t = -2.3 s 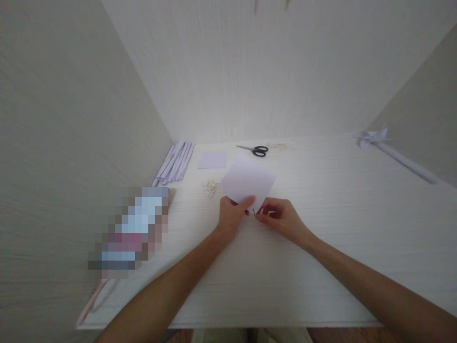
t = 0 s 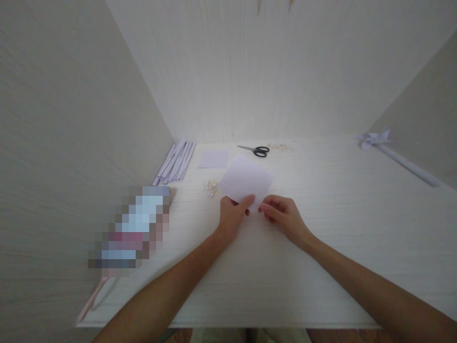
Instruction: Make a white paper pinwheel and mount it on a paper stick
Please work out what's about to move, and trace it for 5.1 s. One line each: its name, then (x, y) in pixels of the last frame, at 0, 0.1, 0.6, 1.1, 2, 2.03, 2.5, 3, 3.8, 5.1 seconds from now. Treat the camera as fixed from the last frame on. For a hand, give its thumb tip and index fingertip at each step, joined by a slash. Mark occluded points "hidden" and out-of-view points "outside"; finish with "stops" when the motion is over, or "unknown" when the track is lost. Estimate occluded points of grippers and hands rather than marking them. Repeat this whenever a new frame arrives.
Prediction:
white paper pinwheel sheet: (246, 180) (248, 181) (252, 182) (254, 181) (251, 185) (251, 186) (249, 190) (246, 184) (248, 184) (244, 182)
right hand: (258, 206)/(260, 212) (256, 206)/(259, 215) (255, 209)/(262, 217) (254, 209)/(259, 218) (271, 191)/(274, 198) (272, 190)/(275, 197) (276, 189)/(276, 199) (259, 203)/(258, 215) (257, 209)/(257, 216) (255, 217)/(256, 220)

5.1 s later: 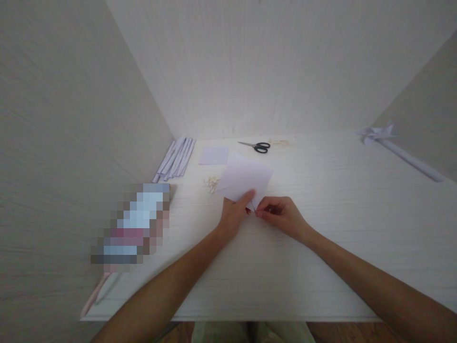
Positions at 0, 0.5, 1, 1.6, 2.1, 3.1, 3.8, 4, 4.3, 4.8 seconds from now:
white paper pinwheel sheet: (245, 178) (245, 178) (246, 178) (240, 174) (247, 177) (247, 176) (249, 179) (250, 180) (250, 179) (254, 182)

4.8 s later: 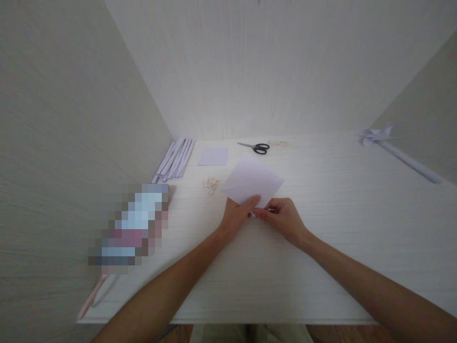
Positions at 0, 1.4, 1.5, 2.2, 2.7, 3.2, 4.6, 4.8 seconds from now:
white paper pinwheel sheet: (253, 183) (251, 188) (252, 188) (254, 189) (257, 189) (257, 190) (265, 202) (266, 204)
left hand: (259, 196)/(256, 196) (250, 189)/(248, 185) (250, 190)/(248, 185) (254, 191)/(253, 190) (256, 194)/(256, 197) (259, 195)/(257, 193) (262, 208)/(262, 205) (263, 209)/(263, 204)
right hand: (254, 210)/(258, 216) (266, 206)/(259, 212) (269, 205)/(259, 211) (269, 195)/(269, 198) (264, 197)/(265, 201) (265, 197)/(266, 202) (268, 205)/(264, 199) (267, 209)/(261, 202)

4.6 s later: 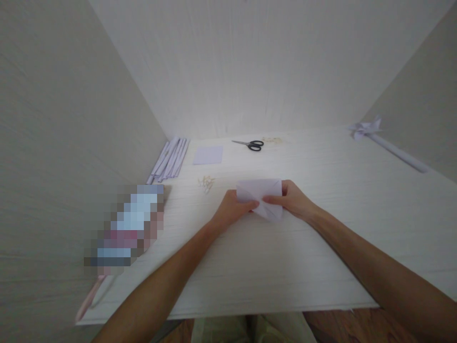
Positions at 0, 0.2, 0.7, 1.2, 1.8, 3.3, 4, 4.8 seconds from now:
white paper pinwheel sheet: (260, 197) (261, 199) (261, 195) (260, 185) (257, 187) (249, 184) (251, 184) (252, 182)
left hand: (257, 203)/(257, 200) (258, 204)/(258, 199) (257, 199)/(255, 200) (257, 192)/(257, 191) (256, 192)/(256, 193) (250, 189)/(250, 188) stops
right hand: (263, 200)/(259, 194) (261, 204)/(256, 197) (261, 199)/(258, 192) (263, 187)/(261, 182) (258, 190)/(257, 187) (255, 189)/(258, 196) stops

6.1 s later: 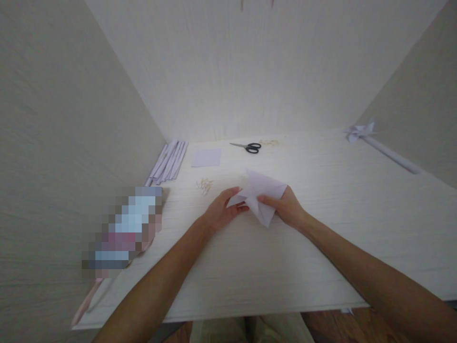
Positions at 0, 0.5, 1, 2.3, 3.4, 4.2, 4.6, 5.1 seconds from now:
white paper pinwheel sheet: (258, 195) (257, 191) (256, 191) (250, 190) (251, 191) stops
left hand: (241, 188)/(248, 191) (252, 192)/(251, 195) (252, 192)/(252, 195) (249, 192)/(248, 193) (250, 194)/(250, 195) (250, 194)/(250, 198) stops
right hand: (257, 197)/(255, 189) (256, 191)/(256, 190) (254, 193)/(254, 191) (258, 193)/(257, 197) stops

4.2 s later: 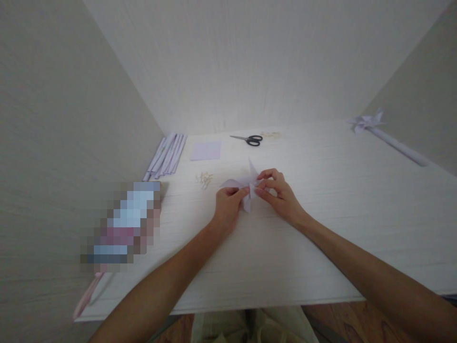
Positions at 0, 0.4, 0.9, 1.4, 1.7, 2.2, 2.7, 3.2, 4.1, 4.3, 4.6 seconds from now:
white paper pinwheel sheet: (250, 186) (251, 186) (253, 187) (253, 187) (258, 191) (262, 200) (258, 184) (255, 185) (246, 182) stops
left hand: (250, 189)/(250, 192) (251, 189)/(250, 194) (253, 189)/(251, 194) (252, 190)/(251, 193) (255, 195)/(253, 196) (259, 200)/(257, 201) (252, 185)/(253, 186) (253, 189)/(253, 190) (244, 183)/(241, 184) (246, 184)/(244, 185) (248, 185)/(247, 186)
right hand: (255, 189)/(256, 194) (255, 189)/(258, 194) (256, 189)/(259, 194) (257, 188)/(262, 188) (264, 188)/(263, 182) (262, 202)/(264, 201) (259, 184)/(261, 186) (256, 188)/(256, 191) (257, 196)/(254, 199) (259, 189)/(256, 191) (259, 185)/(259, 192)

